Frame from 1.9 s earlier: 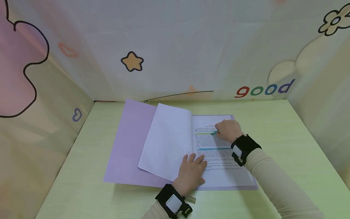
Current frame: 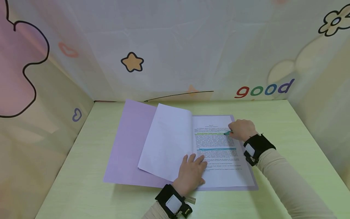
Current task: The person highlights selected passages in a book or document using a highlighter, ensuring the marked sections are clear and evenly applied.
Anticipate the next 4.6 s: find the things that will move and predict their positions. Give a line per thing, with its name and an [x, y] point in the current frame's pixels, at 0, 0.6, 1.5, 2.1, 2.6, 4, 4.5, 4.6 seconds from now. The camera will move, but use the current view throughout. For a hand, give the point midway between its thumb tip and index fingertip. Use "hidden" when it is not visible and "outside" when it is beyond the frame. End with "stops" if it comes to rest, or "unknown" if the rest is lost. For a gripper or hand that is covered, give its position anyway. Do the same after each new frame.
teal highlighter: [228, 133] [232, 133] [236, 133] [235, 131] [221, 130] [200, 134] stops
right hand: [231, 132] [235, 132] [239, 132] [238, 131] [224, 130] [204, 133] stops

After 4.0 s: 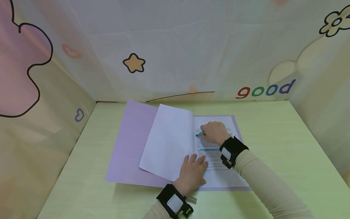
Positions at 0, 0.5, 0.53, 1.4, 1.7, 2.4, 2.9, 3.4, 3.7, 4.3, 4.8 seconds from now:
teal highlighter: [201, 134] [200, 135] [200, 134] [201, 134] [202, 134] [206, 135] [209, 134] [213, 135] [216, 134] [220, 134] [224, 134]
right hand: [205, 133] [204, 133] [204, 133] [204, 132] [206, 132] [209, 133] [213, 133] [216, 132] [219, 133] [223, 133] [227, 133]

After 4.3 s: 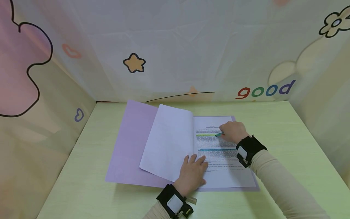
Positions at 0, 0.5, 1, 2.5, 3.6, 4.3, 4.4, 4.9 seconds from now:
teal highlighter: [220, 134] [224, 134] [229, 134] [237, 134] [237, 131] [232, 130] [233, 131] [236, 132]
right hand: [223, 133] [227, 134] [232, 134] [239, 134] [239, 131] [235, 132] stops

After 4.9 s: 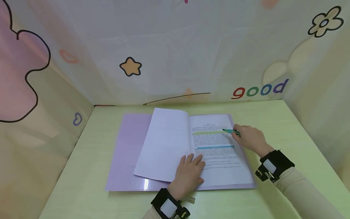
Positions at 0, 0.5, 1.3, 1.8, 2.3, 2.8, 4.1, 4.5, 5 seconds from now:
teal highlighter: [232, 131] [235, 132] [237, 133] [237, 134] [237, 135] [237, 135] [244, 130] [244, 128] [247, 128]
purple folder with printed pages: [183, 150] [183, 150] [183, 150] [183, 150] [184, 151] [181, 151] [172, 144] [178, 145] [191, 146]
left hand: [204, 167] [193, 167] [122, 160] [113, 167] [121, 170] [118, 164] [124, 144] [140, 141] [167, 137]

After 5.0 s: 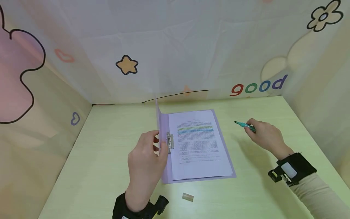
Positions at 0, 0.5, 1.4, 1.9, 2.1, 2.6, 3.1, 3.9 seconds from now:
purple folder with printed pages: [188, 145] [191, 139] [197, 139] [197, 141] [197, 142] [197, 142] [197, 139] [197, 139]
left hand: [163, 136] [200, 143] [196, 155] [194, 160] [194, 162] [193, 164] stops

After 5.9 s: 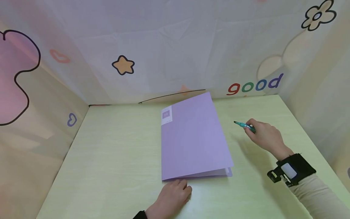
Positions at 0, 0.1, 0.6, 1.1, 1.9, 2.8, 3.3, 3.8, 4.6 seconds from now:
teal highlighter: [244, 125] [244, 125] [244, 125] [238, 123] [213, 137] [204, 148] [203, 149] [201, 149] [198, 152]
clear highlighter cap: [189, 197] [189, 196] [184, 186] [176, 163] [182, 148] [188, 148] [193, 149] [191, 149] [190, 152]
left hand: [190, 188] [189, 188] [184, 180] [179, 159] [186, 145] [193, 145] [195, 146] [194, 146] [192, 150]
right hand: [244, 127] [244, 127] [244, 127] [238, 125] [215, 137] [206, 147] [204, 149] [202, 148] [199, 150]

